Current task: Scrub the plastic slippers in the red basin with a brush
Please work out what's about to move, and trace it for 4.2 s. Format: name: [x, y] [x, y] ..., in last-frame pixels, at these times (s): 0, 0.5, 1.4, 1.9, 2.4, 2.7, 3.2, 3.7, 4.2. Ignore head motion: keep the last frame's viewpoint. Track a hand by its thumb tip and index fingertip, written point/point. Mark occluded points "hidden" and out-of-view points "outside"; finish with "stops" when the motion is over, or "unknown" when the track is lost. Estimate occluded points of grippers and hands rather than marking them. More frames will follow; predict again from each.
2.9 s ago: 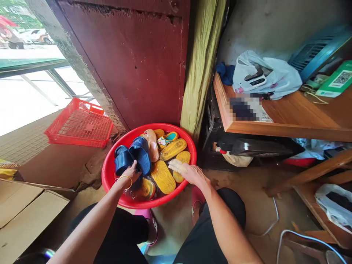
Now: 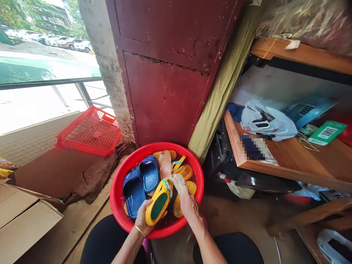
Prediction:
scrub brush with light blue handle: [179, 185] [177, 195] [173, 215] [178, 202] [183, 190] [186, 184] [187, 187] [194, 197] [196, 196]
yellow slipper with teal insole: [159, 202] [164, 194] [163, 201] [163, 207] [170, 207] [174, 208] [171, 210] [143, 169] [142, 169]
left hand: [154, 201]/[160, 198] [163, 196]/[167, 195] [167, 200]/[166, 195] [164, 203]/[167, 199] [175, 211]/[174, 205] [177, 213]/[176, 201] [176, 214]/[173, 203] [146, 166]/[138, 161] [180, 212]/[176, 193]

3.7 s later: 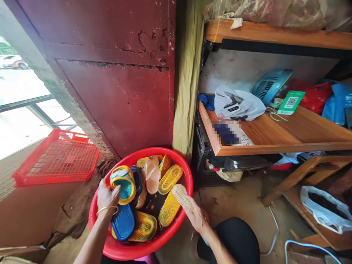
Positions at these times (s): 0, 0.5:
plain yellow closed-toe slipper: [169, 208] [175, 199]
left hand: [123, 182]/[113, 178] [173, 216]/[167, 198]

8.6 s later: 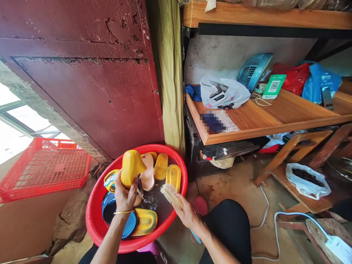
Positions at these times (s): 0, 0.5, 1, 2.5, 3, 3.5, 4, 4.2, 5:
scrub brush with light blue handle: [172, 197] [172, 197] [176, 194] [153, 198] [159, 187] [166, 190] [155, 200] [159, 212] [156, 204]
plain yellow closed-toe slipper: [131, 168] [95, 197] [99, 208] [95, 225] stops
yellow slipper with blue insole: [142, 222] [142, 222] [142, 222] [153, 205] [149, 202] [145, 203] [150, 201] stops
left hand: [136, 180]/[124, 170] [111, 210]/[105, 205] [113, 201]/[91, 197] [152, 208]/[151, 202] [142, 208]/[149, 206] [137, 210]/[144, 205] [146, 206]/[150, 203] stops
right hand: [176, 208]/[174, 194] [176, 206]/[175, 194] [177, 200]/[176, 195] [161, 204]/[159, 193] [166, 199]/[163, 192] [168, 193]/[164, 187] [161, 212]/[157, 201] [155, 202]/[151, 194] [162, 226]/[155, 214]

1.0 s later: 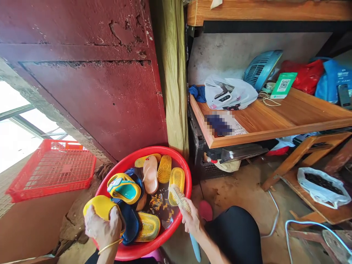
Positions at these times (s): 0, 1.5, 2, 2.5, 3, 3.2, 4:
scrub brush with light blue handle: [180, 199] [156, 203] [162, 192] [170, 195] [158, 206] [163, 219] [160, 210]
plain yellow closed-toe slipper: [103, 213] [98, 230] stops
yellow slipper with blue insole: [146, 227] [156, 211] [152, 207] [148, 208] [153, 206] stops
left hand: [116, 206]/[95, 202] [155, 214]/[155, 207] [146, 214]/[152, 211] [141, 215]/[147, 210] [149, 211]/[154, 207] stops
right hand: [182, 206]/[180, 200] [165, 211]/[163, 198] [169, 204]/[167, 197] [172, 199]/[168, 192] [165, 218]/[161, 206] [158, 208]/[155, 199] [165, 233]/[159, 220]

